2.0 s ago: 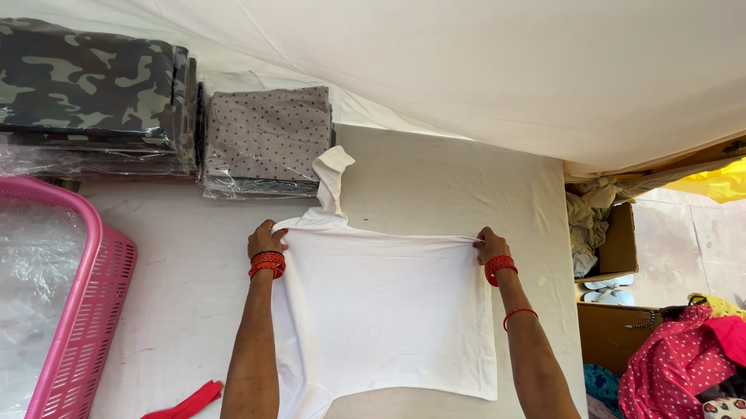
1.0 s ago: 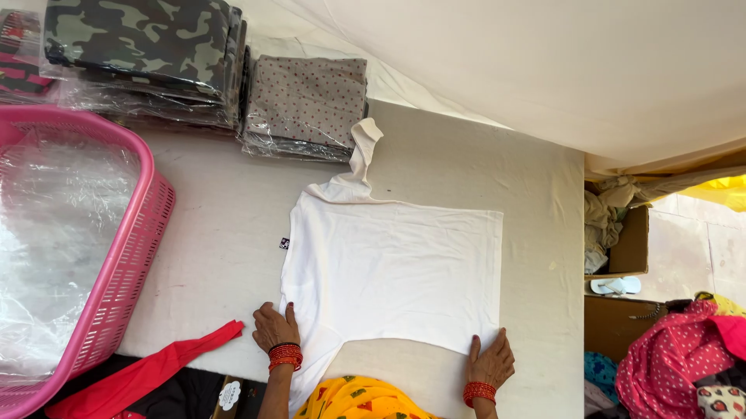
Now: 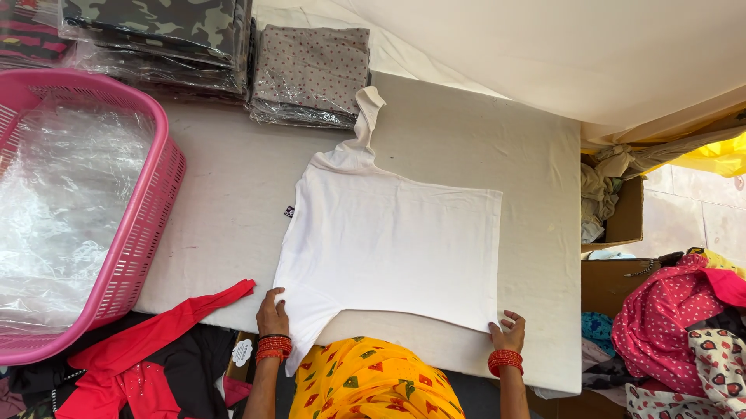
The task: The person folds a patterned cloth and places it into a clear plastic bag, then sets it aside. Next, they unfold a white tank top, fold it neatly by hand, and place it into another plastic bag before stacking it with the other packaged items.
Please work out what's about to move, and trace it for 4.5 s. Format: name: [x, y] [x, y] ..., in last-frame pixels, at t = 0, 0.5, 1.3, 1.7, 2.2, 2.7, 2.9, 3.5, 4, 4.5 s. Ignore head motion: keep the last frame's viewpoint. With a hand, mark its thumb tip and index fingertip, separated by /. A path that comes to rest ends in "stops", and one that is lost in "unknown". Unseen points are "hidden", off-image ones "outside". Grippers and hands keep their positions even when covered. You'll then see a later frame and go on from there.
left hand: [282, 301]/[283, 289] [291, 266]/[276, 266] [327, 278]/[321, 254] [349, 269]/[337, 246] [329, 235]/[321, 215] [380, 223]/[385, 204] [352, 193]/[352, 174] [394, 210]/[402, 193] [370, 188]/[376, 171] [367, 205]/[361, 182]
right hand: [490, 324]/[508, 313] [472, 307]/[491, 293] [441, 289]/[460, 268] [430, 281]/[452, 261] [475, 240]/[494, 222] [401, 233]/[404, 210] [458, 206]/[471, 187] [397, 227]/[407, 202] [465, 205]/[483, 191] [387, 230]/[392, 204]

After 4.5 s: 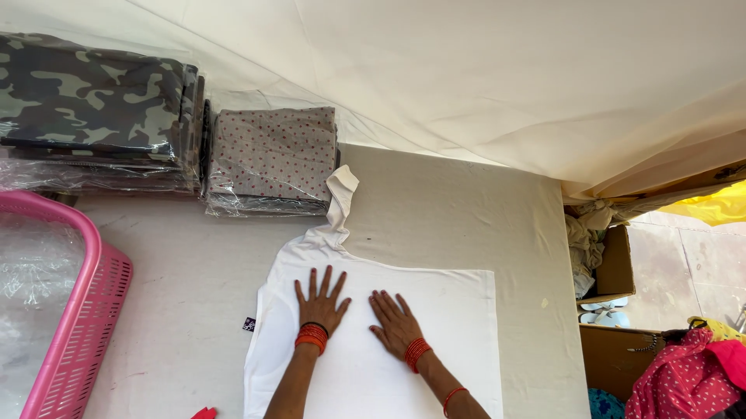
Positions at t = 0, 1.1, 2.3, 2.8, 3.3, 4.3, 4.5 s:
white long-sleeved top: [373, 342] [379, 344] [381, 346] [381, 346] [374, 339] [387, 357] [383, 337]
left hand: [347, 293]/[339, 267] [352, 309]/[343, 281] [298, 405]/[278, 376] outside outside outside/[256, 407] [246, 299]/[264, 294]
right hand: [373, 322]/[376, 292] [406, 319]/[423, 294] [457, 414]/[481, 388] outside outside [504, 395]/[503, 387] [498, 365]/[498, 358]

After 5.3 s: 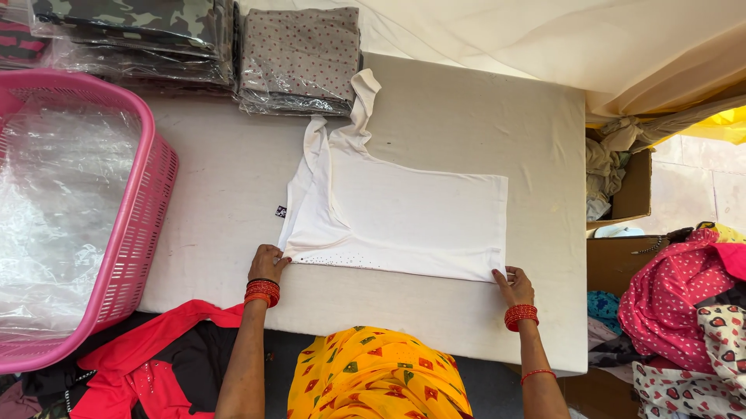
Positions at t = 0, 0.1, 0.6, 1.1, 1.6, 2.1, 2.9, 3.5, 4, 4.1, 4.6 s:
left hand: [289, 260]/[280, 255] [290, 259]/[283, 256] [283, 261]/[283, 260] [341, 269]/[345, 255] [384, 281]/[385, 257] [332, 286]/[333, 261] [311, 257]/[302, 247] [319, 266]/[312, 255] [316, 259]/[308, 251] [314, 258]/[306, 249] [295, 240]/[302, 248]
right hand: [494, 271]/[507, 269] [494, 271]/[503, 271] [502, 273]/[503, 275] [493, 258]/[506, 269] [454, 260]/[469, 244] [476, 268]/[498, 250] [398, 221]/[392, 209] [328, 145]/[326, 138] [403, 184]/[399, 178] [419, 210]/[411, 205] [443, 238]/[453, 222]

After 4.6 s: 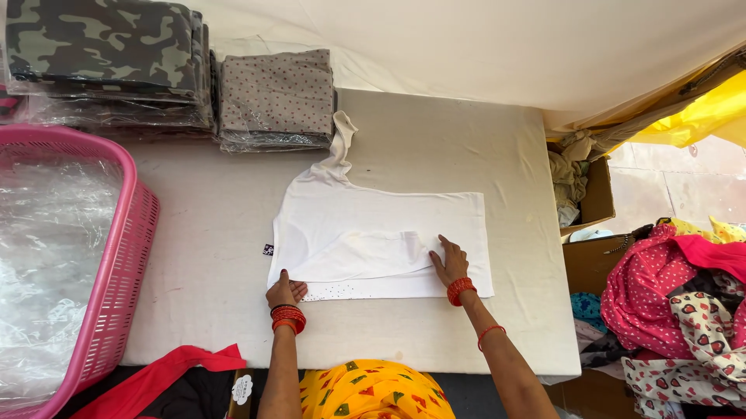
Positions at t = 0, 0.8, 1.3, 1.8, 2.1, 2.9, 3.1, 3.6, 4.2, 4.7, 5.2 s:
left hand: [285, 270]/[292, 278] [295, 274]/[295, 280] [297, 280]/[294, 285] [351, 276]/[347, 257] [331, 276]/[336, 255] [367, 274]/[370, 252] [347, 257]/[352, 238] [345, 259]/[339, 235] [307, 268]/[301, 247] [297, 208]/[287, 181] [306, 201]/[294, 186]
right hand: [431, 253]/[439, 236] [434, 265]/[443, 250] [447, 270]/[449, 257] [385, 289]/[389, 265] [409, 278]/[420, 254] [373, 279]/[378, 254] [420, 266]/[428, 243] [416, 269]/[437, 250] [453, 278]/[471, 257] [467, 209]/[459, 178] [466, 219]/[462, 195]

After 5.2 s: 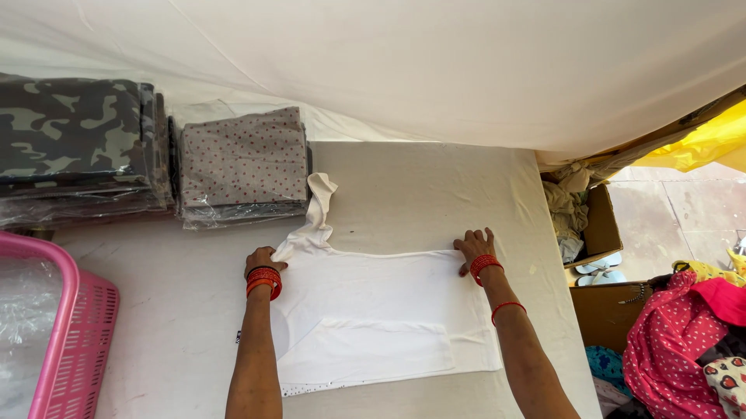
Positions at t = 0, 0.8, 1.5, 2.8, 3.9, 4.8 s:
white long-sleeved top: [375, 317] [369, 332] [371, 334] [375, 329] [369, 335] [365, 344]
left hand: [285, 269]/[272, 252] [272, 308]/[268, 297] [262, 319]/[268, 310] [256, 329]/[269, 314] [254, 328]/[267, 317] [260, 320]/[267, 315]
right hand: [463, 277]/[456, 249] [482, 307]/[478, 304] [490, 322]/[475, 311] [342, 237]/[340, 208] [394, 280]/[395, 257] outside

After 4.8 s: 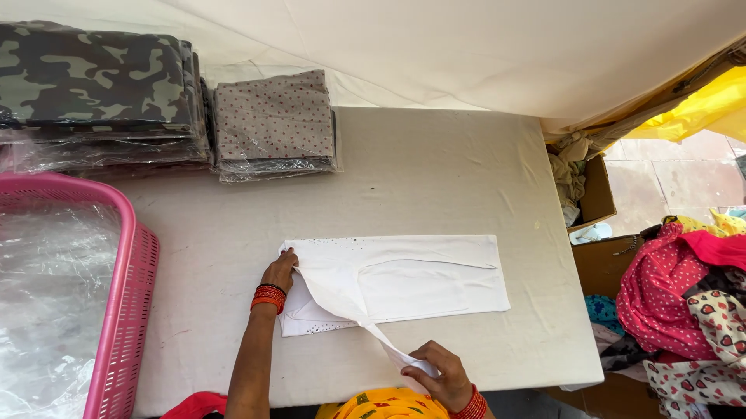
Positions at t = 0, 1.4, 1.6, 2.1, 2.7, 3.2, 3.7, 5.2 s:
white long-sleeved top: [390, 280] [387, 276] [386, 281] [386, 280] [388, 279] [385, 278] [384, 280] [342, 280]
left hand: [288, 269]/[294, 264] [335, 251]/[333, 234] [368, 263]/[358, 243] [347, 259]/[341, 237] [346, 255]/[321, 236] [321, 253]/[305, 236] [361, 312]/[345, 290] [348, 296]/[373, 282]
right hand: [404, 373]/[409, 361] [416, 261]/[423, 240] [374, 276]/[375, 250] [460, 236]/[468, 215] [392, 265]/[400, 240] [468, 253]/[502, 242] [449, 260]/[483, 262] [367, 264]/[374, 253]

